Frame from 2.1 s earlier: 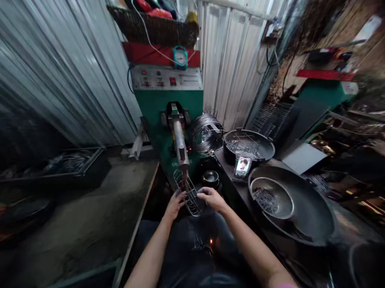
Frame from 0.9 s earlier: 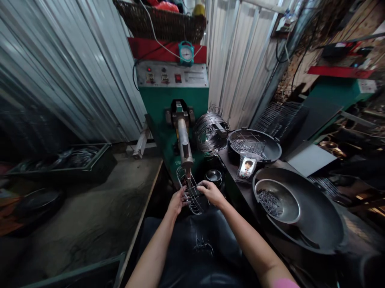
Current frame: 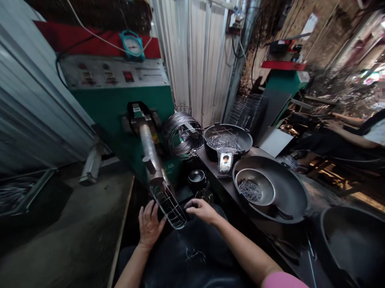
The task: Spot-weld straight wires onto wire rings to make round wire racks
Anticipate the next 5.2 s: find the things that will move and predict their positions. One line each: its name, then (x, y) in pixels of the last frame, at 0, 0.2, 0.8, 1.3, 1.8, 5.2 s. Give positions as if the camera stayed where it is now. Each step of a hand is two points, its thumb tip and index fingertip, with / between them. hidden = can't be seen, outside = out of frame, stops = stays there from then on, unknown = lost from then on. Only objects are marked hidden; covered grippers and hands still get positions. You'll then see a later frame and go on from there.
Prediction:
round wire rack: (168, 203) (170, 203) (170, 203) (171, 203) (171, 204) outside
left hand: (165, 213)/(157, 202) (168, 213)/(159, 202) (165, 206)/(163, 198) (166, 206)/(162, 196) (169, 206)/(159, 194) outside
right hand: (187, 210)/(185, 209) (186, 211)/(185, 212) (184, 211)/(183, 211) (180, 206)/(180, 206) (177, 201)/(177, 202) (198, 217)/(201, 208)

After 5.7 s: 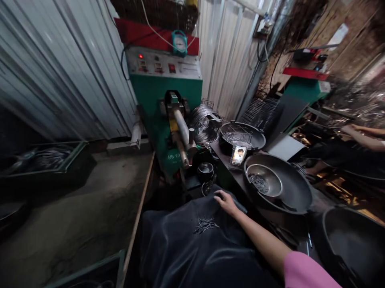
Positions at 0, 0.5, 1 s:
round wire rack: (96, 283) (135, 231) (197, 204)
right hand: (216, 197)/(214, 195) (203, 192)/(198, 193) (221, 181)/(212, 181)

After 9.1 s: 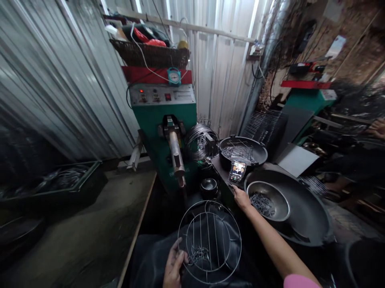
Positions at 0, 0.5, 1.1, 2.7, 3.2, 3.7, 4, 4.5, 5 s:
round wire rack: (209, 242) (207, 239) (209, 241) hidden hidden (188, 246) (190, 234) (189, 208) (190, 208)
thin wire ring: hidden (263, 190) (210, 240) hidden hidden hidden hidden hidden hidden
left hand: (181, 250)/(180, 239) (175, 243)/(179, 234) (174, 243)/(182, 241) unknown
right hand: (235, 191)/(232, 185) (271, 175)/(265, 168) (204, 200)/(201, 201) unknown

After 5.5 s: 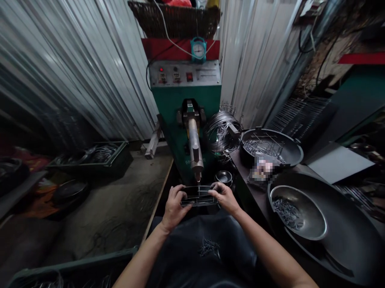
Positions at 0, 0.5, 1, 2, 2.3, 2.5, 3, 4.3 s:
round wire rack: (199, 196) (198, 189) (198, 188) (199, 189) (199, 190) (201, 190) (201, 191) (191, 205)
dark flat metal strip: (339, 266) (339, 266) (339, 266) (339, 266) (339, 266) (339, 266) (339, 266) (346, 244)
left hand: (190, 200)/(185, 200) (191, 194)/(186, 195) (190, 193)/(186, 194) (192, 192)/(186, 192) (192, 192)/(185, 192) (192, 192)/(186, 190) (215, 206)/(208, 193) (201, 210)/(187, 207)
right hand: (209, 190)/(215, 193) (208, 185)/(214, 187) (208, 183)/(214, 185) (208, 181)/(212, 184) (208, 182)/(212, 183) (215, 183)/(216, 183) (223, 189)/(224, 190) (343, 248)/(343, 248)

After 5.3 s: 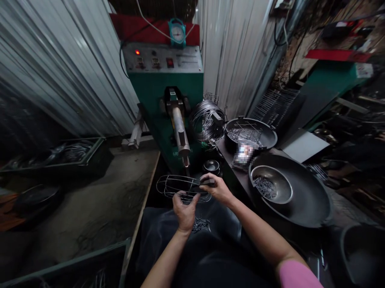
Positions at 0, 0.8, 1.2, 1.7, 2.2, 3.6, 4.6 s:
round wire rack: (182, 188) (184, 173) (184, 173) (188, 176) (183, 174) (186, 176) (188, 175)
dark flat metal strip: (206, 183) (194, 168) (196, 165) (211, 166) (196, 161) (202, 161) (205, 166)
left hand: (196, 195)/(185, 193) (192, 179)/(183, 179) (192, 175)/(183, 176) (185, 176)/(179, 179) (176, 172)/(172, 178) (170, 182)/(174, 183) (184, 177)/(182, 179)
right hand: (200, 187)/(200, 182) (192, 170)/(193, 168) (192, 166)/(193, 164) (206, 170)/(207, 167) (191, 165)/(192, 163) (198, 164)/(200, 162) (199, 169)/(200, 167)

